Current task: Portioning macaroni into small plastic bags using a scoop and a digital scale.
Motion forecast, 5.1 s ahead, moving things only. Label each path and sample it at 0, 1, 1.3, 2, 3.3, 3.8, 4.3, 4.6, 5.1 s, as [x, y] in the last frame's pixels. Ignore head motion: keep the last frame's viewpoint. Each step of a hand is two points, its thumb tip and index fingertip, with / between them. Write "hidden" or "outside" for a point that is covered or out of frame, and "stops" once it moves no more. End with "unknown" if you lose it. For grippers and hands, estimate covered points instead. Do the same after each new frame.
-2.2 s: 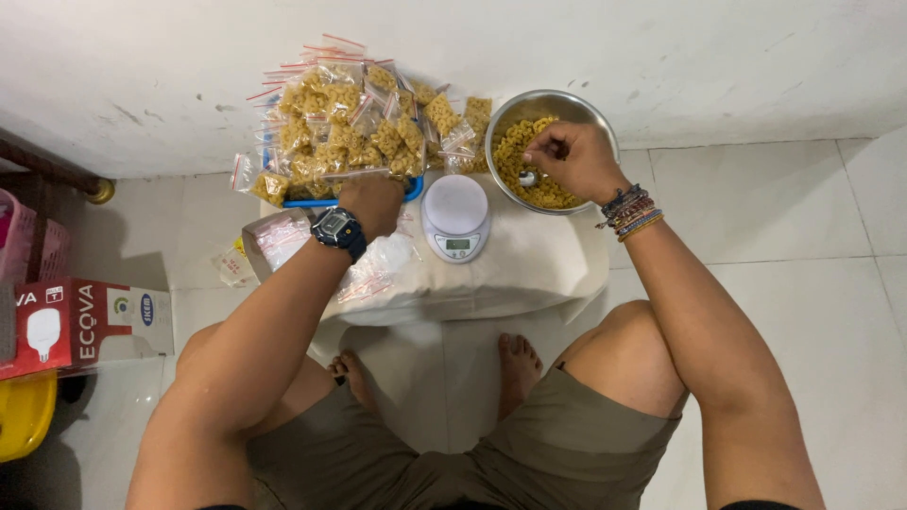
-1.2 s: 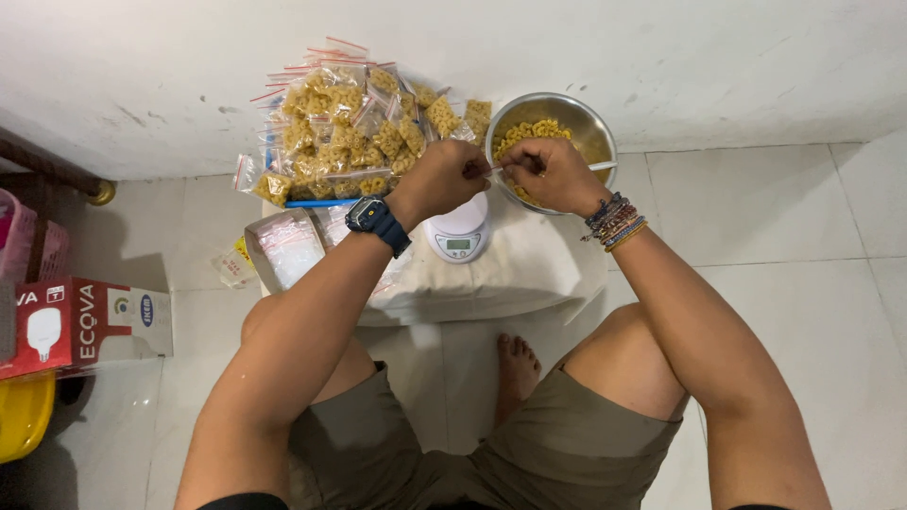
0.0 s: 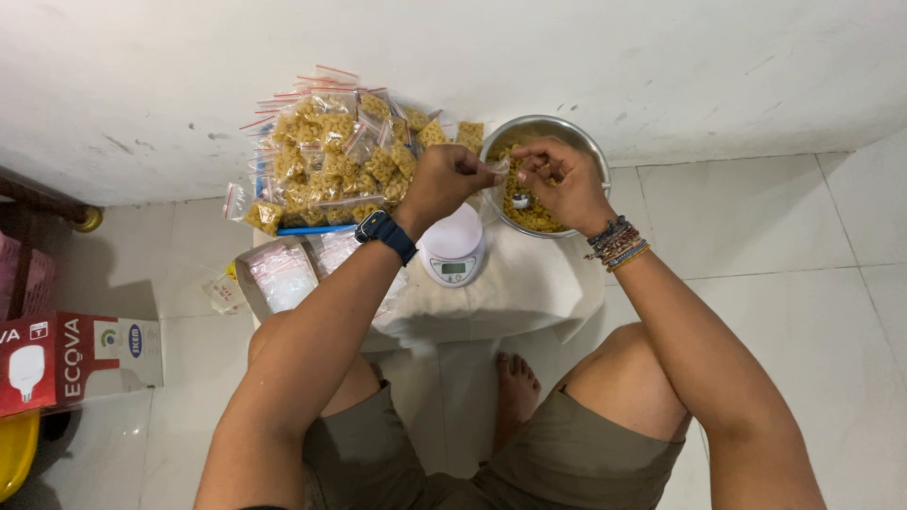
small clear zip bag: [497, 169] [490, 185] [486, 184] [435, 132] [453, 142] [498, 156] [533, 156] [532, 167] [530, 176]
metal spoon: [534, 198] [534, 198] [534, 198] [534, 198] [534, 198] [559, 189] [559, 192] stops
left hand: [497, 183]/[484, 176] [510, 210]/[509, 151] [502, 202]/[505, 149] [455, 149]/[436, 111] [474, 157]/[458, 117] [520, 171]/[507, 136] [555, 177]/[539, 135] [546, 187]/[539, 144] [542, 196]/[538, 159]
right hand: [519, 173]/[517, 153] [514, 178]/[501, 181] [517, 174]/[497, 188] [465, 209]/[443, 196] [462, 212]/[458, 210] [573, 190]/[576, 183] [597, 166]/[593, 156] [583, 185]/[586, 175] [573, 190]/[572, 190]

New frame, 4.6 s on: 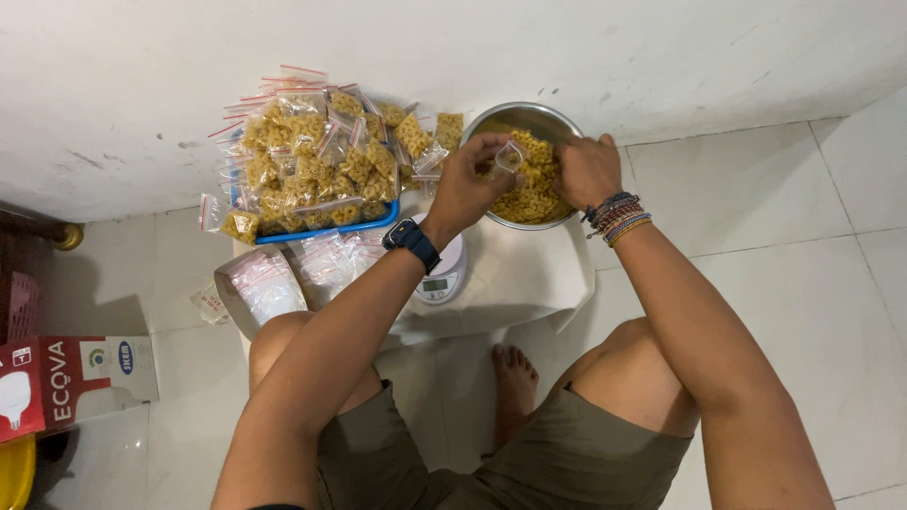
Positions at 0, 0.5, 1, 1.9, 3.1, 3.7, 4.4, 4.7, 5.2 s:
small clear zip bag: [505, 160] [503, 170] [496, 168] [506, 173] [503, 170] [500, 166] [500, 180] [503, 175] [497, 172]
metal spoon: [534, 185] [534, 189] [560, 166] [546, 156] hidden [549, 186] [558, 156] [544, 156] [561, 145]
left hand: [519, 179]/[510, 137] [517, 188]/[510, 151] [511, 183]/[501, 153] [517, 193]/[508, 159] [518, 184]/[505, 154] [517, 182]/[505, 150] [515, 194]/[500, 164] stops
right hand: [559, 174]/[562, 165] [549, 181]/[548, 181] [588, 156]/[592, 166] [561, 151]/[565, 155] [560, 187]/[560, 183] [566, 174]/[574, 178] [589, 146]/[589, 148] [564, 149]/[565, 152] [584, 141]/[584, 143]

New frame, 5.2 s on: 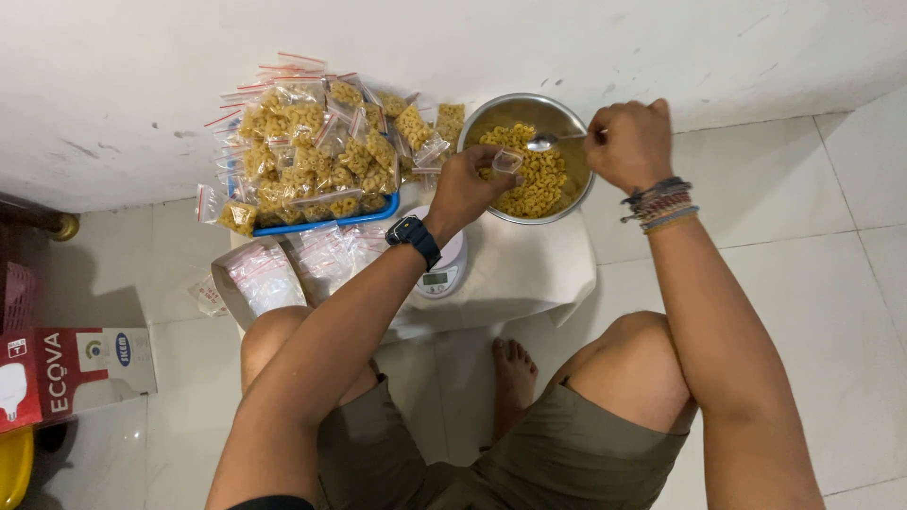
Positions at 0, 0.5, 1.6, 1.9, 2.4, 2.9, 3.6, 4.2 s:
metal spoon: [570, 137] [546, 182] [573, 144] [557, 148] [575, 125] [539, 182] [573, 157] [560, 148]
right hand: [591, 134]/[591, 136] [544, 177]/[549, 181] [600, 130]/[603, 139] [578, 138]/[576, 142] [603, 120]/[602, 128] [548, 176]/[554, 177] [600, 149]/[604, 153] [586, 139]/[584, 145]

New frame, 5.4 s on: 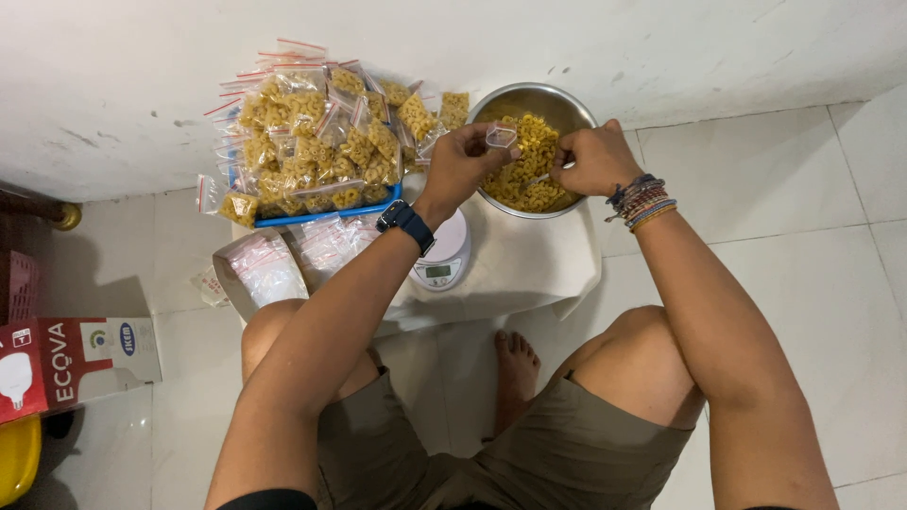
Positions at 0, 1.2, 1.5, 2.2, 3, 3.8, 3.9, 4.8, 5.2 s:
small clear zip bag: [499, 140] [505, 158] [506, 155] [502, 147] [503, 140] [508, 152] [508, 153] [511, 169] [494, 188]
metal spoon: [547, 174] [561, 133] [564, 129] [546, 169] [554, 165] [568, 124] [571, 119] [523, 174] [523, 174]
left hand: [516, 156]/[503, 132] [519, 180]/[505, 143] [519, 177]/[504, 138] [513, 122]/[517, 126] [518, 161]/[506, 124] [519, 174]/[507, 137] [519, 175]/[508, 136] [517, 161]/[518, 144] [501, 174]/[506, 164]
right hand: [555, 169]/[564, 170] [593, 122]/[592, 133] [596, 124]/[598, 128] [573, 164]/[574, 164] [576, 155]/[579, 160] [597, 116]/[595, 126] [599, 112]/[598, 119] [539, 145]/[530, 125] [515, 169]/[511, 161]

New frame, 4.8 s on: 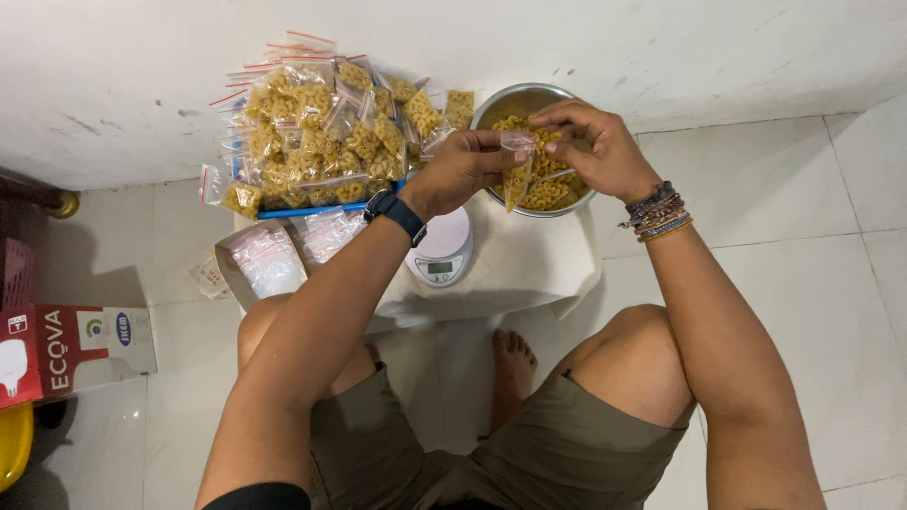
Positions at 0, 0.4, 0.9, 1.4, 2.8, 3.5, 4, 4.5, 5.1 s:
small clear zip bag: [516, 169] [499, 187] [482, 167] [448, 197] [439, 217] stops
left hand: [523, 160]/[524, 143] [506, 173]/[511, 163] [483, 198]/[482, 192] [451, 214]/[437, 189] [427, 197]/[408, 179] [421, 177]/[413, 158] [413, 180]/[408, 163] stops
right hand: [545, 145]/[536, 125] [520, 168]/[517, 161] [500, 155]/[502, 145] [459, 165]/[459, 167] [438, 184]/[445, 187] [452, 162]/[449, 153] [458, 166]/[447, 153] stops

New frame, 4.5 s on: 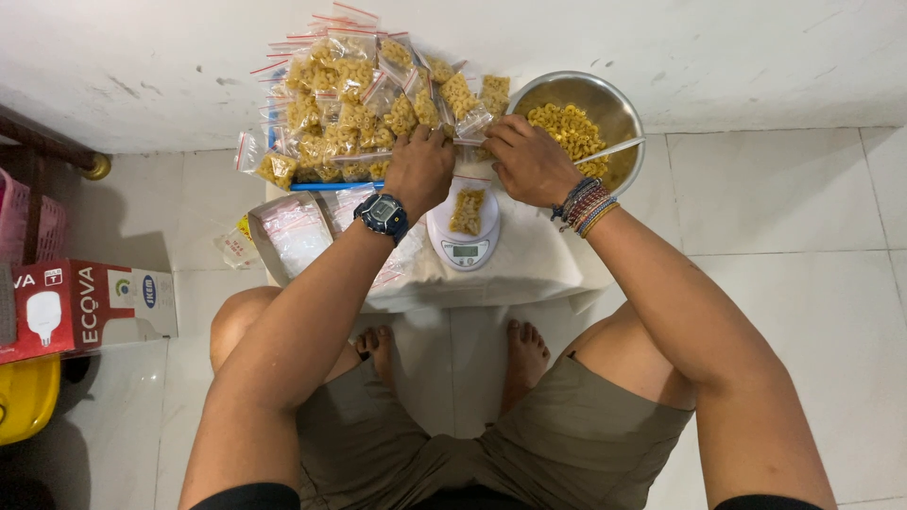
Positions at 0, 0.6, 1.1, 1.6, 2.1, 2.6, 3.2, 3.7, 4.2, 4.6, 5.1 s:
small clear zip bag: [466, 210] [466, 210] [466, 210] [466, 210] [466, 210] [466, 210] [482, 146] [489, 169] [491, 167] [492, 168] [497, 163]
left hand: [444, 169]/[441, 154] [443, 171]/[441, 155] [444, 172]/[443, 157] [438, 174]/[442, 159] [438, 170]/[442, 158] [437, 170]/[441, 161] [449, 95]/[485, 118] [498, 156]/[507, 154] [502, 154]/[512, 158] [508, 156]/[512, 150] [505, 149]/[509, 154]
right hand: [496, 160]/[487, 146] [492, 161]/[487, 144] [493, 162]/[486, 145] [494, 166]/[487, 151] [490, 170]/[483, 157] [489, 174]/[482, 167] [506, 144]/[495, 127] [519, 141]/[521, 115] [519, 137]/[520, 116] [519, 145]/[516, 141] [524, 139]/[523, 135]

